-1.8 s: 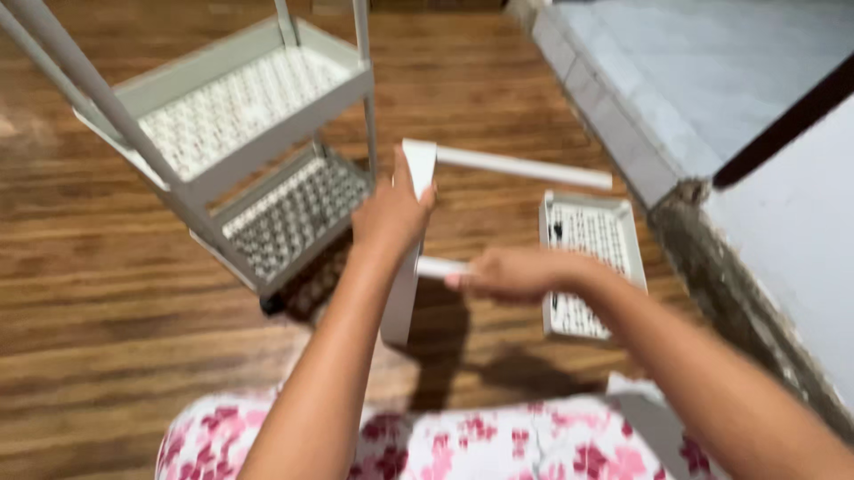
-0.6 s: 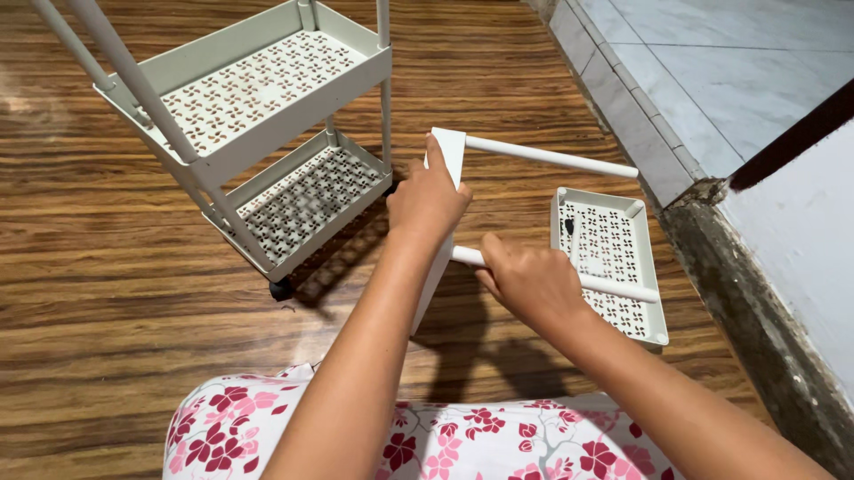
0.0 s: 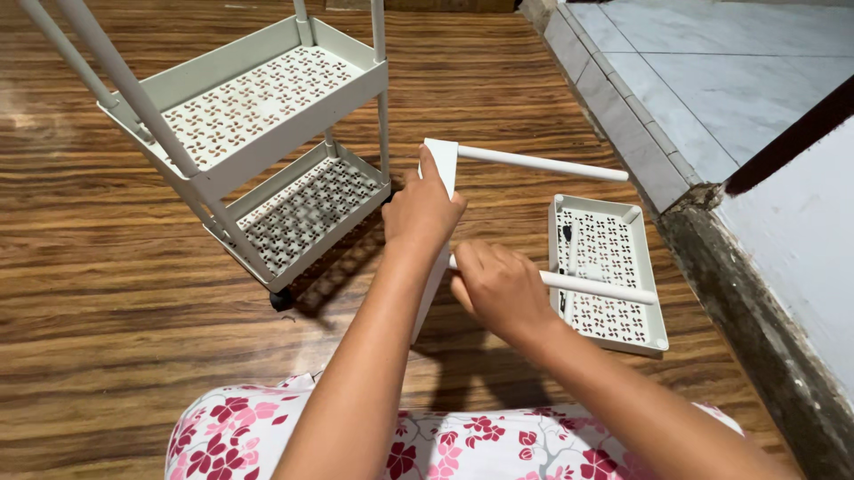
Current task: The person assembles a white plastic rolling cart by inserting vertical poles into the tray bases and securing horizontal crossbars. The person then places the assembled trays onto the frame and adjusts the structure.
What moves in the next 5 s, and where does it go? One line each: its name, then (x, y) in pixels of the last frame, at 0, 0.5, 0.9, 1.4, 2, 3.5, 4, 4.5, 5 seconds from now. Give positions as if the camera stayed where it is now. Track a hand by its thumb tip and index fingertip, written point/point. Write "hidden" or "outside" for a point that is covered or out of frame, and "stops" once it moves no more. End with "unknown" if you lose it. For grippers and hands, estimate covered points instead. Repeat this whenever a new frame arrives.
white perforated tray: (432, 240) (386, 249) (426, 243) (424, 241) (418, 265) (433, 235) (428, 243) (424, 242) (416, 237)
white plastic pole: (554, 280) (693, 303) (569, 262) stops
white plastic pole: (542, 163) (481, 131) (554, 169) (552, 167) (551, 263) (521, 325) (519, 324) (523, 322) (517, 307)
white plastic pole: hidden (490, 256) (493, 270) (499, 269) (508, 180) (520, 165) (511, 162) (504, 159) (496, 146)
left hand: (456, 200)/(416, 145) (384, 185)/(352, 150) (450, 198)/(415, 143) (448, 198)/(404, 150) (437, 308)/(393, 264) (445, 269)/(441, 214) (440, 270)/(436, 215) (442, 270)/(435, 215) (433, 267)/(424, 213)
right hand: (465, 275)/(475, 259) (570, 274)/(574, 284) (579, 293)/(568, 283) (618, 303)/(604, 272) (449, 261)/(466, 250) (445, 335)/(452, 314) (448, 342)/(462, 336) (451, 331)/(465, 318) (446, 325)/(445, 304)

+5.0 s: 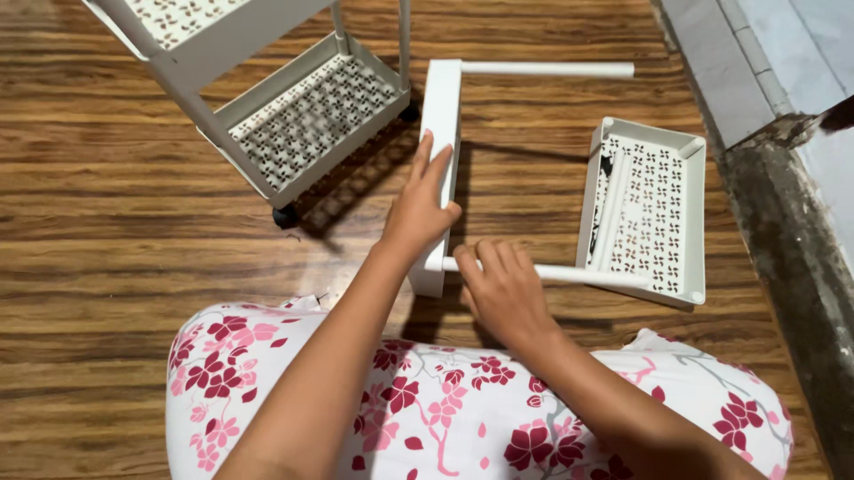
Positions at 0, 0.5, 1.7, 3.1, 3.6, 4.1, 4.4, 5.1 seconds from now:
white perforated tray: (435, 177) (448, 184) (467, 187) (481, 196) (504, 185) (436, 186) (457, 194) (506, 186)
white plastic pole: (547, 273) (549, 288) (538, 301) (649, 233) (712, 187) stops
white plastic pole: (547, 68) (563, 90) (581, 103) (608, 99) (699, 171) (580, 235) (625, 209) (666, 241)
left hand: (452, 214)/(447, 149) (464, 220)/(466, 156) (478, 235)/(486, 164) (487, 244)/(505, 186) (466, 278)/(478, 258) (455, 159)/(434, 95) (495, 157)/(464, 96) (547, 131)/(509, 71)
right hand: (462, 284)/(463, 261) (455, 295)/(470, 297) (511, 321)/(521, 321) (640, 246)/(646, 187) (589, 144)/(608, 145) (468, 235)/(501, 223) (467, 241)/(498, 216) (557, 242)/(579, 227)

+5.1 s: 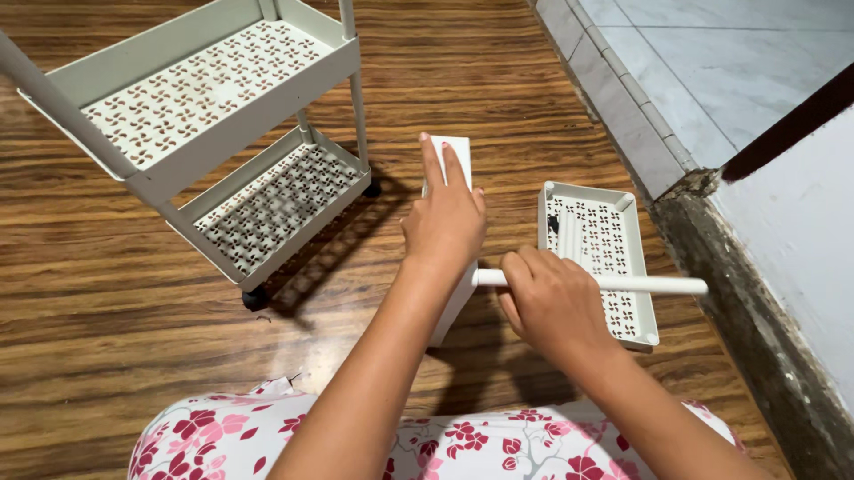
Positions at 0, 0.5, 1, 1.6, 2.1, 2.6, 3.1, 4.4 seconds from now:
white perforated tray: (451, 243) (452, 241) (443, 241) (442, 241) (441, 234) (461, 238) (457, 231) (423, 233)
white plastic pole: (590, 281) (566, 287) (583, 264) (586, 266) (561, 269) (587, 291) (583, 291) (644, 261)
left hand: (480, 193)/(442, 145) (477, 207)/(446, 148) (473, 201)/(433, 143) (473, 209)/(437, 139) (473, 211)/(446, 133) (496, 220)/(467, 139) (489, 220)/(467, 138) (456, 211)/(435, 131)
right hand: (499, 291)/(515, 276) (486, 308)/(528, 306) (496, 277)/(501, 266) (516, 271)/(530, 264) (502, 301)/(530, 297) (503, 278)/(518, 285) (507, 296)/(512, 274) (638, 258)/(638, 255)

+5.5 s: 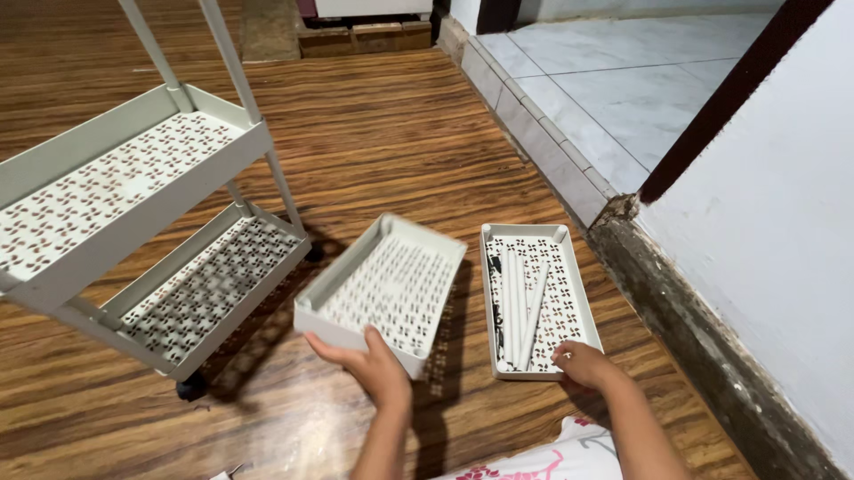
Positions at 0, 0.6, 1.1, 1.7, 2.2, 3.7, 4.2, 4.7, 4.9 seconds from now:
white two-tier rolling cart: (149, 233) (149, 233) (149, 233) (175, 233) (229, 234) (234, 289) (179, 336) (198, 313) (192, 307)
white perforated tray: (387, 291) (436, 287) (442, 288) (408, 317) stops
white perforated tray with black marks: (538, 301) (553, 296) (542, 293) (510, 301) stops
white plastic pole: (151, 47) (151, 47) (151, 47) (116, 47) (90, 31) (40, 44) outside outside outside
left hand: (371, 335)/(307, 340) (411, 343)/(355, 328) (402, 351)/(402, 323) (148, 351)/(92, 339) (277, 330)/(262, 309) (301, 368)/(277, 354) (310, 371)/(274, 374) (296, 356)/(263, 365) (281, 336)/(263, 348)
right hand: (554, 355)/(555, 358) (602, 351)/(595, 351) (608, 335)/(608, 350) (444, 320)/(448, 293) (233, 294)/(240, 289) (238, 258)/(255, 290) (219, 290)/(258, 318) (190, 319)/(249, 350) (168, 289)/(209, 317)

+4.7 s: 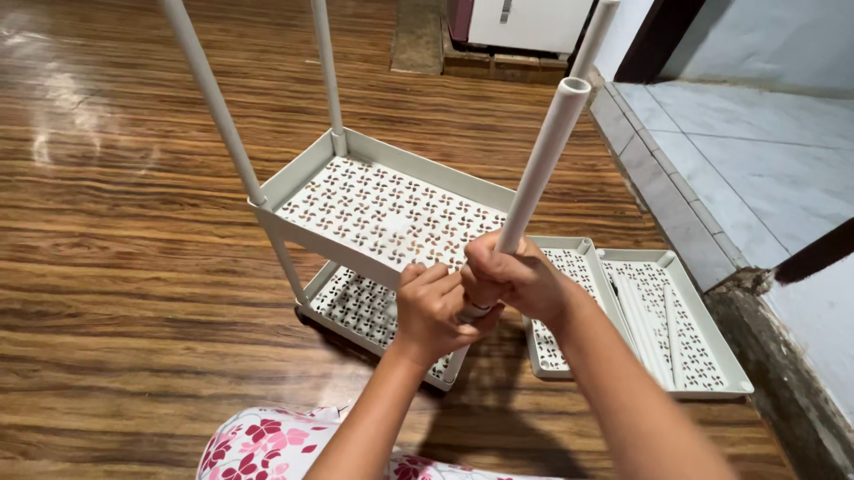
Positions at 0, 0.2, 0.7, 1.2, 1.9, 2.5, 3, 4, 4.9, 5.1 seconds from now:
white two-tier rolling cart: (394, 260) (390, 254) (403, 250) (392, 227) (387, 208) (306, 250) (334, 274) (332, 285) (331, 262) (328, 266)
white plastic pole: (213, 100) (213, 92) (260, 85) (249, 56) (481, 201) (470, 318) (521, 329) (520, 332) (498, 373) (528, 382)
white plastic pole: (328, 67) (327, 59) (369, 63) (355, 36) (563, 105) (489, 212) (516, 221) stops
left hand: (495, 308)/(470, 306) (485, 289)/(473, 293) (495, 301)/(474, 305) (462, 304)/(447, 252) (420, 270)/(392, 249) (375, 321)/(345, 315) (373, 300)/(376, 317) (437, 254)/(417, 212) (436, 251)/(418, 206) (438, 252)/(420, 205)
right hand: (472, 245)/(492, 284) (470, 218)/(477, 249) (467, 247)/(497, 269) (470, 186)/(463, 230) (482, 328)/(469, 337) (409, 369)/(395, 363) (433, 336)/(440, 318) (451, 331)/(465, 320) (433, 348)/(445, 357) (471, 330)/(477, 345)

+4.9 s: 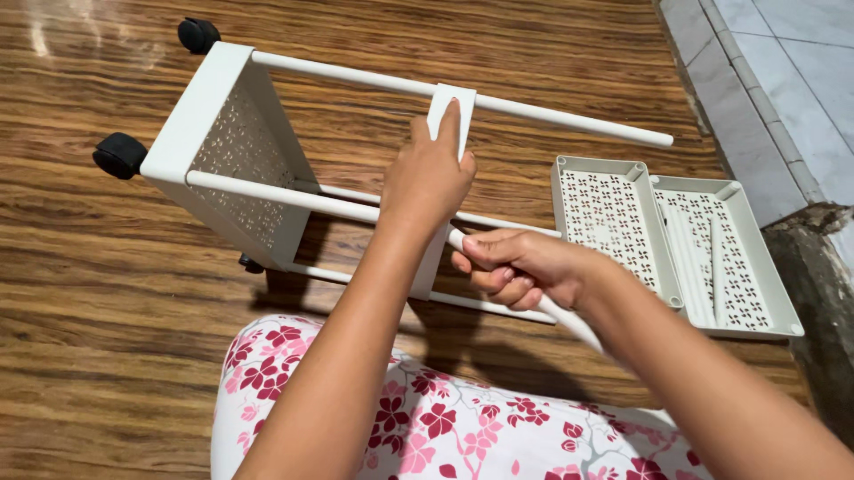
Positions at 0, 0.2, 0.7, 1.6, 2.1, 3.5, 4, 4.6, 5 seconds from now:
white two-tier rolling cart: (347, 173) (346, 177) (340, 177) (367, 180) (351, 182) (351, 196) (349, 203) (350, 199) (351, 195)
white plastic pole: (534, 296) (563, 307) (728, 223) (705, 267) (705, 255) stops
white plastic pole: (574, 120) (574, 120) (574, 120) (583, 123) (581, 123) (525, 303) (517, 294) (514, 289) (512, 289)
left hand: (469, 158)/(449, 102) (471, 159)/(452, 101) (469, 160)/(450, 105) (465, 162)/(448, 107) (465, 171)/(448, 108) (432, 208)/(400, 183) (431, 207)/(403, 188) (432, 196)/(408, 179) (432, 195)/(411, 176)
right hand: (462, 268)/(474, 278) (503, 251)/(508, 267) (768, 240)/(762, 229) (714, 305)/(737, 295) (714, 261)/(722, 241) (453, 311)/(461, 304) (445, 319)/(447, 284) (449, 298)/(453, 270) (425, 310)/(441, 316)

